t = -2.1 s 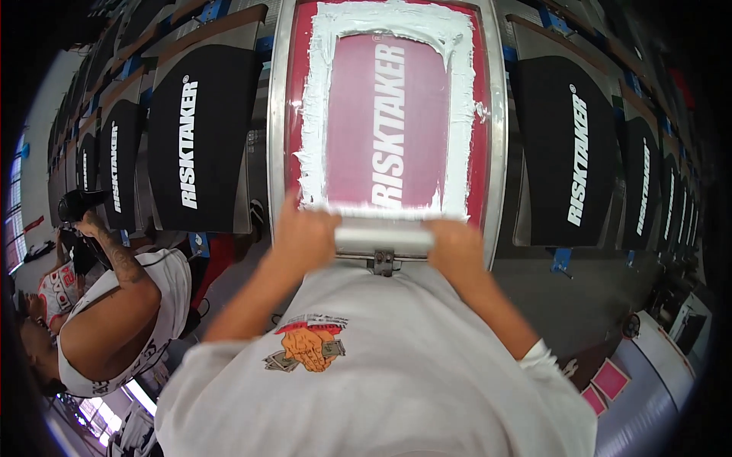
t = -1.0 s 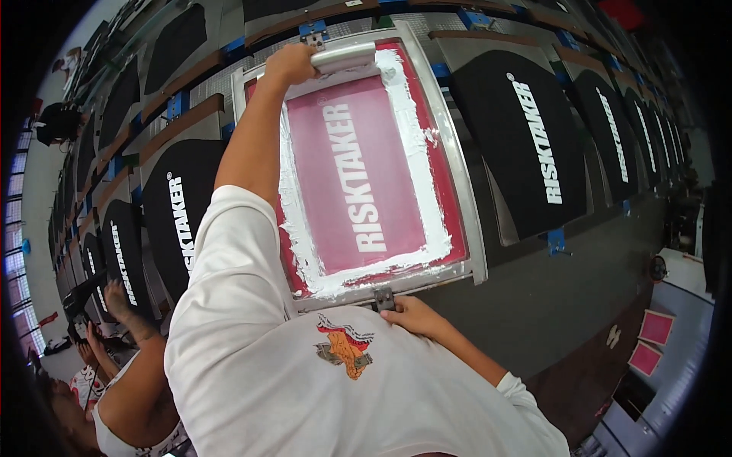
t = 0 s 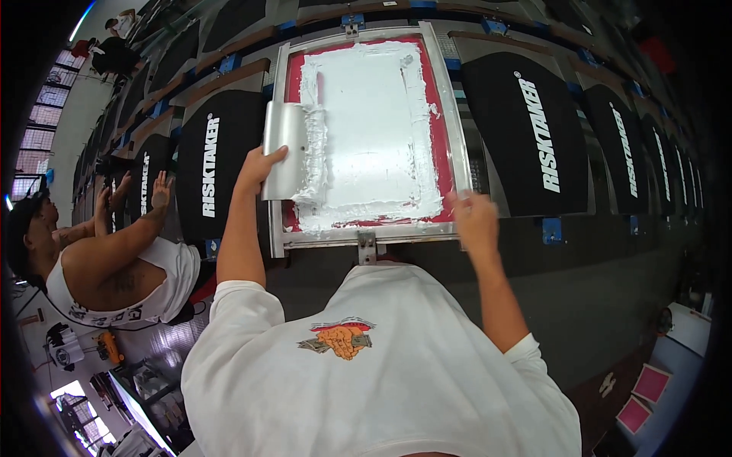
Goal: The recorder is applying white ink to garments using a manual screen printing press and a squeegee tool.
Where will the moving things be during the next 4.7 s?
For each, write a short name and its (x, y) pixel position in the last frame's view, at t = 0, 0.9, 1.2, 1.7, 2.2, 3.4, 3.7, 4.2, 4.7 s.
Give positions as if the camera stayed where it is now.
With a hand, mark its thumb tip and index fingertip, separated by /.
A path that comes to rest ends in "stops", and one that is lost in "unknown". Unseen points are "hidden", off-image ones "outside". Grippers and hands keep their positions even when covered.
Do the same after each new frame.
metal squeegee: (289, 152) (482, 130) (479, 131) (529, 59) (552, 130) (563, 183) (564, 177) (549, 196) (520, 83)
metal-framed pink printing screen: (366, 131) (536, 133) (529, 127) (536, 137) (531, 132) (530, 127) (527, 125) (543, 128) (543, 128)
left hand: (289, 150)/(285, 153) (485, 128)/(471, 129) (483, 132)/(468, 131) (522, 64)/(521, 51) (535, 129)/(545, 119) (546, 190)/(557, 173) (550, 184)/(557, 169) (534, 195)/(540, 186) (496, 81)/(497, 76)
right hand: (453, 195)/(464, 196) (600, 196)/(589, 207) (593, 184)/(584, 196) (544, 256)/(537, 257) (537, 246)/(535, 246) (535, 234)/(530, 237) (533, 233)/(529, 237) (577, 188)/(582, 173) (548, 90)/(543, 84)

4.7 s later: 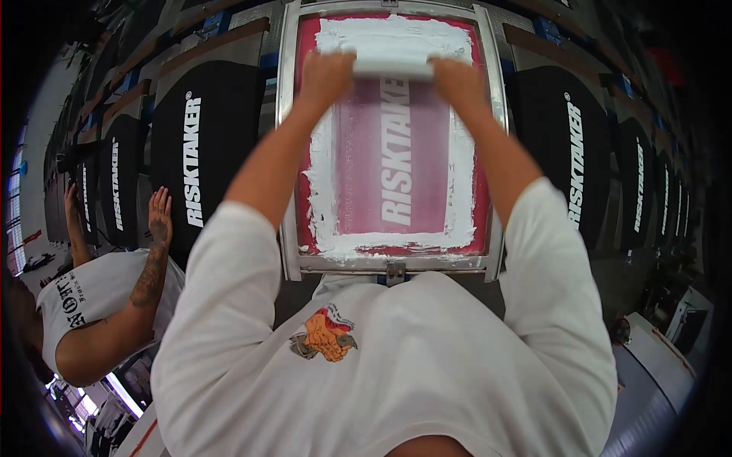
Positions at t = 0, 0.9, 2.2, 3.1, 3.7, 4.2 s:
metal squeegee: (387, 66) (386, 151) (391, 44) (297, 152) (466, 142) (504, 141)
metal-framed pink printing screen: (393, 134) (393, 134) (389, 132) (392, 126) (523, 146) (539, 139)
left hand: (346, 70)/(348, 62) (335, 157)/(335, 144) (370, 51)/(380, 33) (287, 152)/(286, 153) (467, 146)/(449, 138) (510, 144)/(491, 138)
right hand: (437, 71)/(431, 63) (442, 156)/(430, 141) (385, 282)/(387, 276) (501, 211)/(504, 209) (589, 234)/(573, 235) (603, 212)/(589, 218)

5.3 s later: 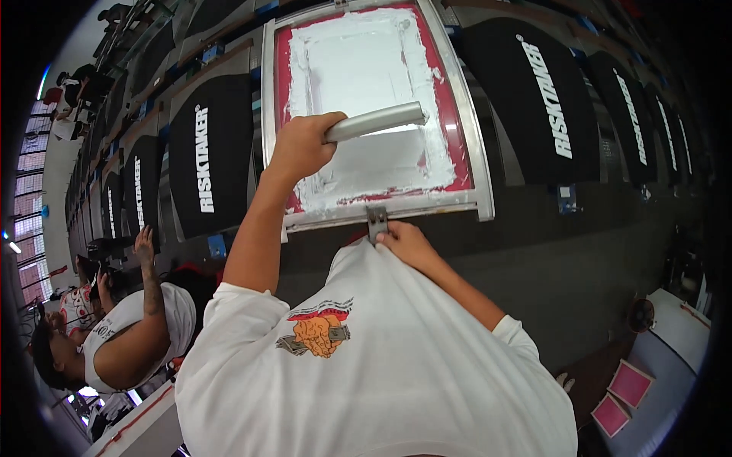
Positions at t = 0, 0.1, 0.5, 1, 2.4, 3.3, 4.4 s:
metal squeegee: (360, 126) (359, 142) (369, 186) (359, 78) (357, 57) (355, 41) (281, 138)
left hand: (329, 140)/(347, 119) (329, 159)/(345, 139) (335, 195)/(352, 177) (319, 82)/(324, 81) (318, 71)/(321, 65) (338, 48)/(344, 34) (269, 134)/(274, 136)
right hand: (379, 236)/(384, 235) (378, 235)/(382, 234) (393, 199)/(396, 162) (401, 67)/(398, 69) (399, 53)/(390, 48) (379, 246)/(388, 243) (477, 147)/(470, 163)

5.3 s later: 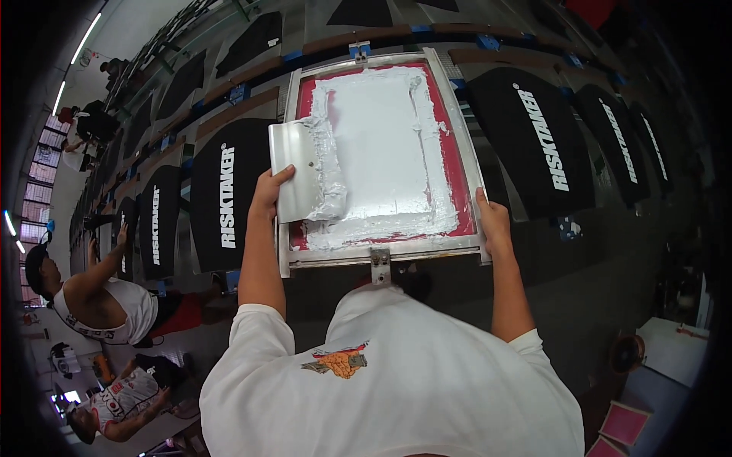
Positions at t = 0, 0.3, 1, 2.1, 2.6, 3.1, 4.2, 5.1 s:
metal squeegee: (302, 170) (312, 172) (371, 135) (374, 151) (390, 233) (374, 135) (366, 54) (379, 195)
left hand: (293, 167)/(295, 168) (305, 169)/(305, 170) (354, 135)/(367, 124) (337, 160)/(340, 155) (351, 245)/(354, 236) (332, 150)/(332, 139) (358, 63)/(357, 49) (376, 204)/(361, 187)
right hand: (478, 186)/(476, 207) (479, 195)/(488, 201) (398, 281)/(399, 282) (415, 141)/(414, 143) (435, 220)/(425, 213) (417, 139)/(415, 128) (415, 278)/(421, 285) (391, 271)/(396, 267)

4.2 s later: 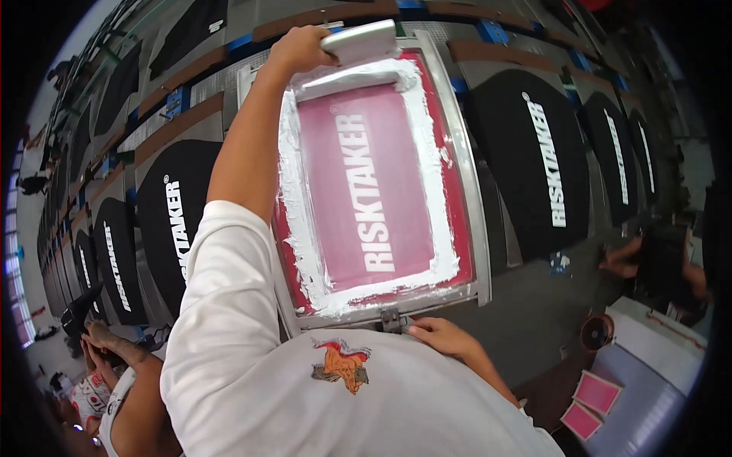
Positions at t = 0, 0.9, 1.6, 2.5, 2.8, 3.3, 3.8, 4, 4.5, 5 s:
metal squeegee: (345, 49) (369, 251) (288, 236) (487, 180) (508, 118) (540, 149) (557, 230) (550, 248) (533, 113) (529, 114)
metal-framed pink printing screen: (366, 183) (373, 192) (397, 198) (539, 161) (538, 162) (525, 164) (544, 161) stops
left hand: (334, 62)/(332, 41) (367, 262)/(347, 243) (279, 238)/(275, 229) (492, 180)/(475, 178) (517, 126)/(494, 116) (530, 149)/(538, 139) (546, 239)/(549, 226) (522, 263)/(527, 249) (512, 114)/(507, 103) (505, 115)/(505, 109)
right hand: (410, 329)/(414, 329) (383, 318)/(386, 309) (501, 238)/(488, 244) (588, 198)/(576, 205) (568, 256)/(561, 253) (541, 275)/(537, 274) (587, 227)/(596, 208) (571, 237)/(568, 235) (556, 123)/(553, 112) (551, 114)/(546, 110)

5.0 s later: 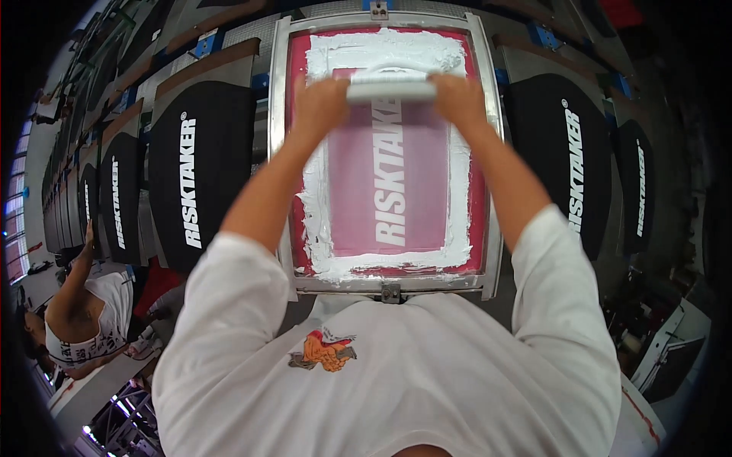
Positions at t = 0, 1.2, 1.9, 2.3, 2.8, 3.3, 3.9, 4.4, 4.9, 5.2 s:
metal squeegee: (389, 90) (379, 25) (388, 176) (377, 204) (288, 179) (463, 163) (504, 176) (560, 78) (576, 111) (586, 104)
metal-framed pink printing screen: (387, 152) (387, 152) (393, 148) (391, 152) (387, 150) (541, 169) (553, 165) (546, 163) stops
left hand: (339, 95)/(343, 88) (366, 39)/(371, 21) (368, 181)/(383, 165) (372, 222)/(354, 197) (279, 177)/(281, 176) (468, 161)/(450, 153) (508, 176)/(490, 168) (554, 90)/(557, 74) (573, 89)/(583, 99) (586, 88)/(594, 98)
right hand: (438, 90)/(432, 85) (428, 185)/(431, 181) (381, 289)/(385, 282) (381, 292)/(384, 282) (496, 228)/(485, 229) (591, 246)/(576, 247) (603, 227)/(591, 229) (544, 291)/(538, 290) (546, 291)/(545, 293) (546, 293)/(545, 294)

